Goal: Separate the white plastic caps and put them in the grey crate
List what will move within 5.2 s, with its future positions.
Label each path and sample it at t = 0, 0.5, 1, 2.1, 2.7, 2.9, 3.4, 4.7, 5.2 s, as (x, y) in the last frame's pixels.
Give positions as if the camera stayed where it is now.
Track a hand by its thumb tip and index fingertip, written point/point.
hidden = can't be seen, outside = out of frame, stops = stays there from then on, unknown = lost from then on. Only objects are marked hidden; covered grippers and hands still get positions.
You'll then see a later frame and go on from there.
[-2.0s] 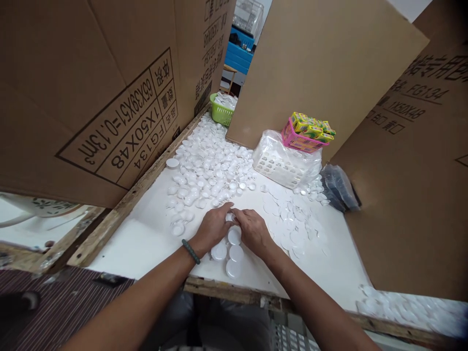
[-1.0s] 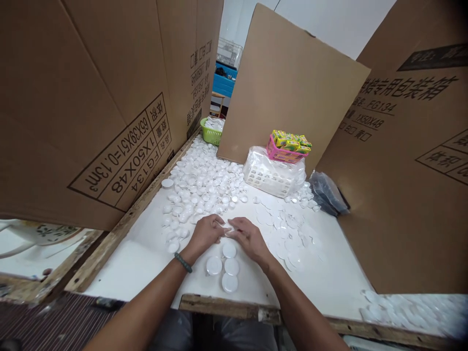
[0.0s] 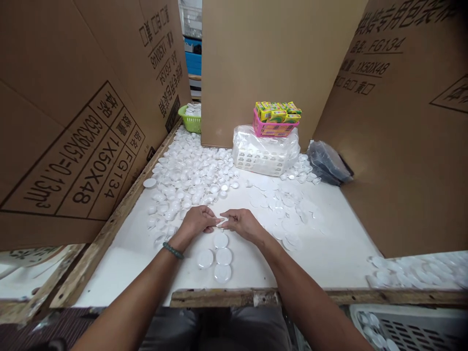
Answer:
bunch of white plastic caps: (218, 257) (218, 257) (218, 257) (218, 257) (218, 257) (218, 257) (218, 257) (218, 257) (228, 260)
white plastic cap: (221, 221) (223, 222) (220, 234) (220, 234) (220, 234) (220, 234) (220, 234) (220, 234) hidden
left hand: (223, 220)/(214, 217) (226, 220)/(222, 216) (228, 218)/(224, 208) (219, 220)/(220, 200) (217, 220)/(221, 203) (222, 219)/(221, 205) (222, 212)/(219, 209) (224, 212)/(217, 212) (212, 279)/(227, 238)
right hand: (220, 224)/(220, 218) (238, 205)/(237, 204) (235, 206)/(228, 199) (224, 211)/(220, 215) (222, 218)/(219, 224) (225, 214)/(219, 216) (222, 222)/(219, 210) (220, 219)/(224, 211) (237, 283)/(234, 244)

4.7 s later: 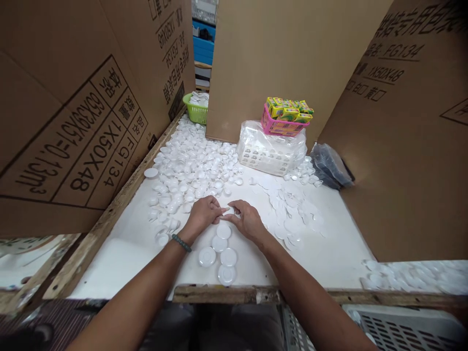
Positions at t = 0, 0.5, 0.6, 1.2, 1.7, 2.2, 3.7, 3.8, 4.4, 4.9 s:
bunch of white plastic caps: (221, 257) (231, 257) (231, 258) (271, 247) outside hidden hidden hidden hidden hidden
left hand: (229, 209)/(221, 209) (217, 276)/(232, 236) (226, 280)/(238, 241) (289, 273)/(288, 244) outside (280, 298)/(273, 258) (172, 241)/(159, 224) (182, 237)/(175, 222) (240, 263)/(235, 250) (238, 259)/(240, 249)
right hand: (225, 216)/(228, 208) (242, 282)/(239, 243) (231, 289)/(236, 239) (267, 275)/(281, 230) outside unknown

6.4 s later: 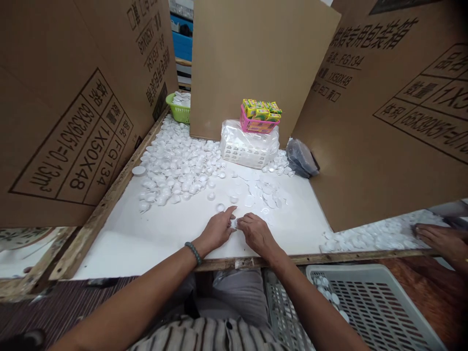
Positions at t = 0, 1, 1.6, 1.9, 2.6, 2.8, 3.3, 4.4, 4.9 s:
white plastic cap: (233, 223) (219, 228) (216, 236) (218, 234) (218, 249) stops
left hand: (233, 230)/(238, 209) (225, 229)/(216, 223) (226, 235)/(213, 228) (224, 235)/(218, 227) (220, 224)/(219, 214) (220, 222)/(219, 214) (220, 225)/(219, 213) (219, 227)/(210, 218) (220, 227)/(211, 218)
right hand: (242, 225)/(239, 231) (222, 231)/(223, 230) (218, 236)/(219, 235) (240, 239)/(242, 226) (229, 207)/(229, 211) (228, 220)/(225, 224) (223, 220)/(220, 224) (214, 230)/(215, 218) (216, 230)/(210, 222)

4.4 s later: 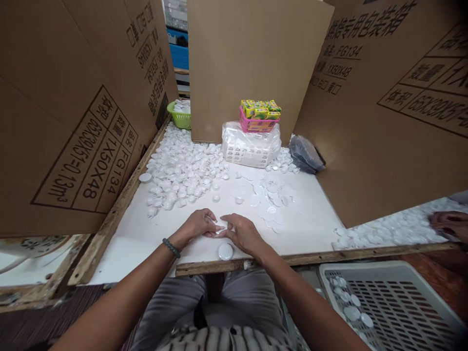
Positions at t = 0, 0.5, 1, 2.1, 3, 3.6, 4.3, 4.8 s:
white plastic cap: (221, 227) (221, 227) (216, 241) stops
left hand: (226, 228)/(216, 220) (227, 228)/(217, 220) (227, 223)/(222, 224) (227, 224)/(230, 207) (227, 223)/(230, 207) (226, 222)/(229, 208) (229, 220)/(222, 214) (231, 221)/(223, 216)
right hand: (221, 232)/(221, 220) (223, 232)/(217, 224) (261, 203)/(254, 200) (234, 222)/(227, 225) (236, 219)/(231, 223) (235, 221)/(231, 225) (227, 229)/(225, 224) (227, 226)/(227, 215)

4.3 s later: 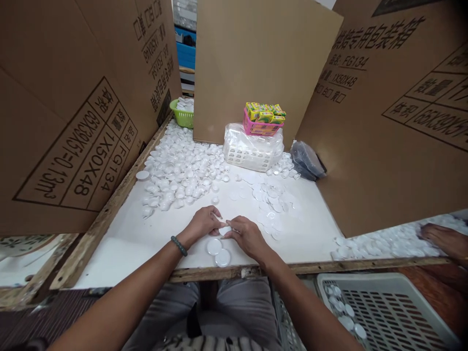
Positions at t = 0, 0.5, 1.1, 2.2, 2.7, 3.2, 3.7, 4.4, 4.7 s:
left hand: (228, 224)/(221, 217) (230, 225)/(222, 219) (231, 228)/(224, 221) (224, 222)/(224, 216) (224, 223)/(224, 209) (223, 220)/(224, 209) (224, 216)/(220, 210) (225, 212)/(217, 209) (226, 219)/(216, 214)
right hand: (226, 233)/(224, 227) (225, 230)/(226, 218) (225, 234)/(227, 224) (222, 200)/(217, 198) (236, 213)/(235, 217) (226, 220)/(221, 223) (225, 215)/(221, 207) (224, 220)/(220, 211) (224, 222)/(222, 215)

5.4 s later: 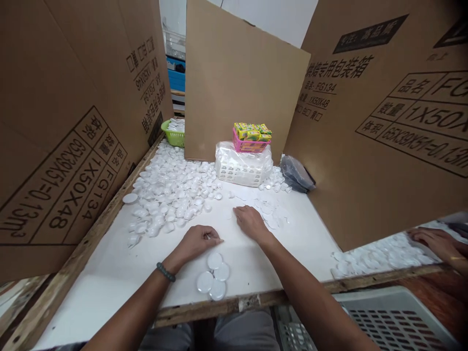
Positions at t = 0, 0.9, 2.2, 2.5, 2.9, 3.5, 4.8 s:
white plastic cap: hidden (212, 232) (212, 232) (211, 239) (211, 237) (212, 240) (214, 253)
left hand: (222, 241)/(219, 243) (214, 239)/(216, 227) (211, 238)/(213, 229) (211, 234)/(209, 229) (214, 236)/(206, 231) (214, 237)/(207, 233) (212, 227)/(212, 219)
right hand: (242, 216)/(235, 216) (216, 218)/(211, 207) (216, 232)/(213, 231) (211, 242)/(206, 232) (211, 243)/(210, 237) (214, 244)/(209, 234) (230, 194)/(226, 195)

